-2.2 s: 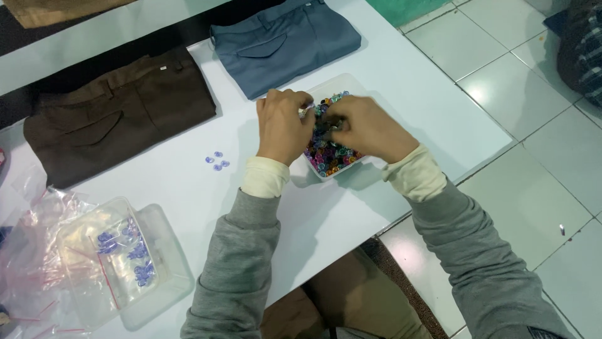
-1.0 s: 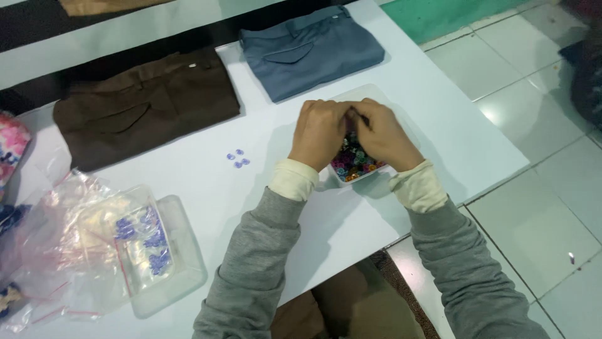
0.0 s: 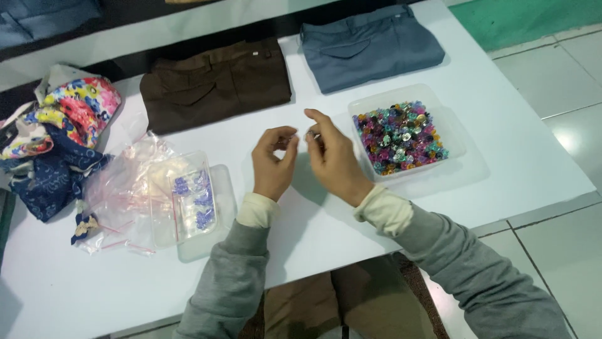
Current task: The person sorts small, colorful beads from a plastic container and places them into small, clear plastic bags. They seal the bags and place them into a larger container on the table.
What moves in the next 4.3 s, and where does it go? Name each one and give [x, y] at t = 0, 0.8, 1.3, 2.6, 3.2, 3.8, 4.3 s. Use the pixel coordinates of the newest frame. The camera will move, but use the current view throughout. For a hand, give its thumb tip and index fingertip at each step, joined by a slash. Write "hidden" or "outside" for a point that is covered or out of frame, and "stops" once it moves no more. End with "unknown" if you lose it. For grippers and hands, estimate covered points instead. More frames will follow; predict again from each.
purple flower bead: [309, 136] [303, 156] [293, 154] [290, 159] stops
left hand: [296, 137]/[295, 130] [283, 164]/[282, 154] [282, 164]/[282, 155] [275, 159]/[275, 155] [274, 154]/[276, 147] [281, 162]/[280, 157] [274, 161]/[274, 149]
right hand: [311, 135]/[307, 109] [312, 160]/[302, 145] [297, 157]/[292, 152] [295, 150]/[292, 148] [294, 149]/[287, 141] [292, 160]/[291, 153] [298, 155]/[290, 146]

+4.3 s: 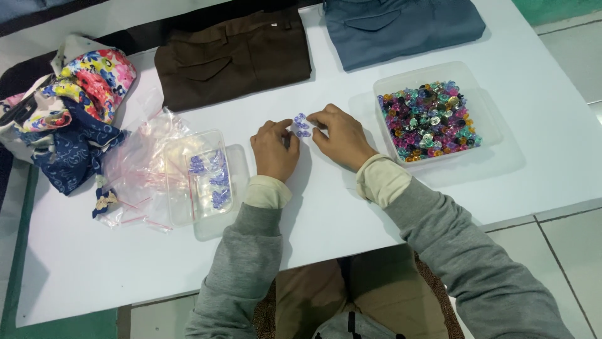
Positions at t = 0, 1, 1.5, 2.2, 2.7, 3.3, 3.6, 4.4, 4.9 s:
left hand: [292, 136]/[291, 124] [291, 141]/[292, 129] [295, 140]/[294, 124] [315, 143]/[307, 155] [372, 144]/[382, 137] [429, 120]/[444, 121] [411, 130]/[419, 134] [417, 121]/[425, 119] [432, 98]/[432, 95]
right hand: [317, 130]/[309, 121] [327, 129]/[309, 118] [325, 130]/[307, 122] [334, 157]/[321, 138] [428, 151]/[428, 168] [435, 152]/[439, 172] [435, 152]/[440, 172] [441, 104]/[432, 105] [441, 106]/[440, 58]

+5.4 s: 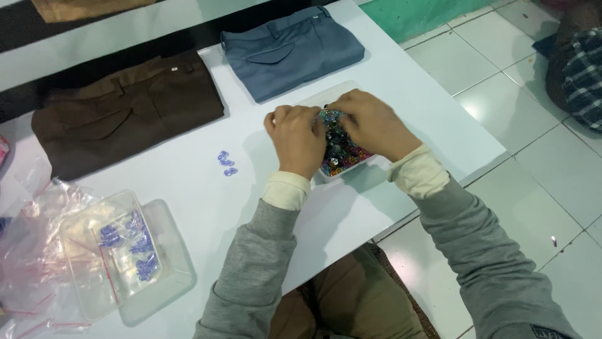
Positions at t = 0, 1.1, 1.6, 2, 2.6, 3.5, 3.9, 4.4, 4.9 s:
left hand: [317, 121]/[319, 113] [312, 130]/[313, 122] [315, 129]/[317, 123] [326, 147]/[325, 147] [325, 146]/[324, 124] [320, 137]/[321, 135] [322, 131]/[325, 118] [327, 125]/[331, 116] [300, 131]/[300, 119]
right hand: [343, 119]/[329, 107] [344, 115]/[340, 111] [339, 118]/[331, 114] [351, 135]/[335, 137] [380, 128]/[363, 124] [359, 115]/[352, 105] [351, 112]/[344, 122] [346, 109]/[339, 110] [342, 108]/[328, 104]

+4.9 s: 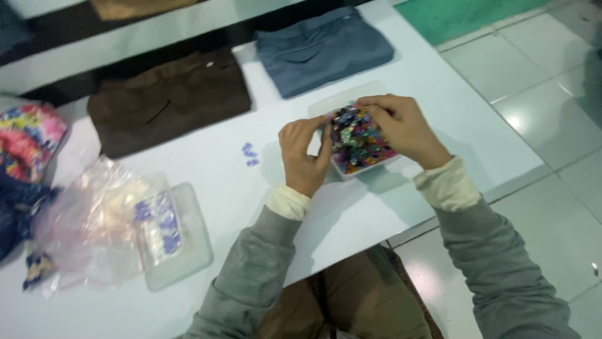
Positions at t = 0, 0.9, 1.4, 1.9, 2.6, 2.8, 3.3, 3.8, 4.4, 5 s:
left hand: [329, 128]/[330, 117] [252, 180]/[250, 173] [249, 181]/[247, 173] [250, 178]/[246, 171] [243, 175]/[238, 159] [243, 174]/[240, 156] [243, 170]/[238, 153] [244, 182]/[232, 158] [228, 276]/[223, 257] [115, 291]/[105, 286]
right hand: [373, 108]/[359, 103] [256, 170]/[252, 167] [259, 173]/[256, 166] [261, 172]/[257, 166] [267, 166]/[253, 158] [267, 164]/[252, 154] [263, 159]/[249, 147] [266, 165]/[253, 150] [235, 201]/[223, 191] [110, 295]/[90, 291]

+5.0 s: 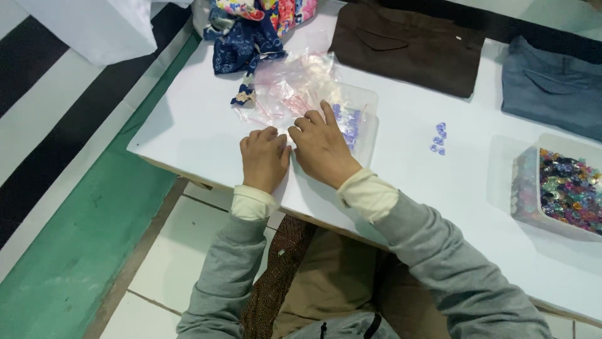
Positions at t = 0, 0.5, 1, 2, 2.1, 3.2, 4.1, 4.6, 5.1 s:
small clear zip bag: hidden hidden [314, 111] [451, 81] [449, 87] [460, 98] [453, 93] [456, 100] [451, 109]
left hand: [289, 148]/[285, 140] [262, 131]/[261, 123] [307, 111]/[307, 115] [454, 104]/[453, 109] [456, 108]/[453, 109] [457, 108]/[453, 112] [459, 103]/[455, 108] [456, 107]/[466, 84] [446, 129]/[465, 95]
right hand: [298, 148]/[294, 135] [275, 124]/[277, 127] [326, 93]/[329, 101] [459, 98]/[454, 98] [461, 100]/[455, 100] [461, 100]/[455, 103] [459, 107]/[456, 104] stops

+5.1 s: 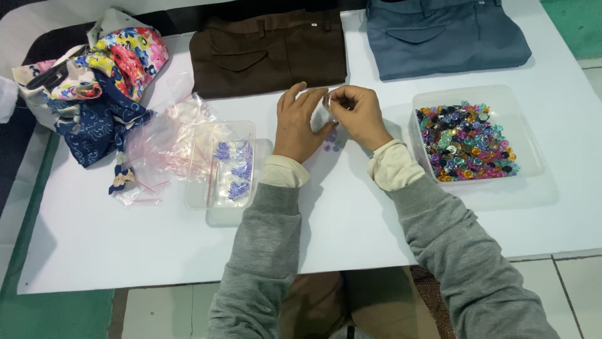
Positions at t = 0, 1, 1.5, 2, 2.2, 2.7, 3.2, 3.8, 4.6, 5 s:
small clear zip bag: [322, 107] [320, 109] [301, 102] [307, 104] [315, 103] [304, 102] [308, 103] [320, 104] [305, 101] [317, 103]
left hand: [330, 127]/[327, 90] [333, 124]/[325, 91] [314, 108]/[296, 82] [323, 111]/[306, 83] [333, 115]/[316, 85] [319, 106]/[299, 83] [324, 108]/[305, 83] [334, 110]/[317, 85] [321, 104]/[302, 82] [333, 109]/[315, 82]
right hand: [331, 102]/[327, 99] [328, 97]/[324, 99] [325, 127]/[323, 119] [331, 94]/[331, 86] [325, 90]/[327, 78] [345, 132]/[324, 122] [339, 125]/[332, 122] [337, 89]/[332, 82] [336, 140]/[332, 140] [338, 95]/[336, 87]

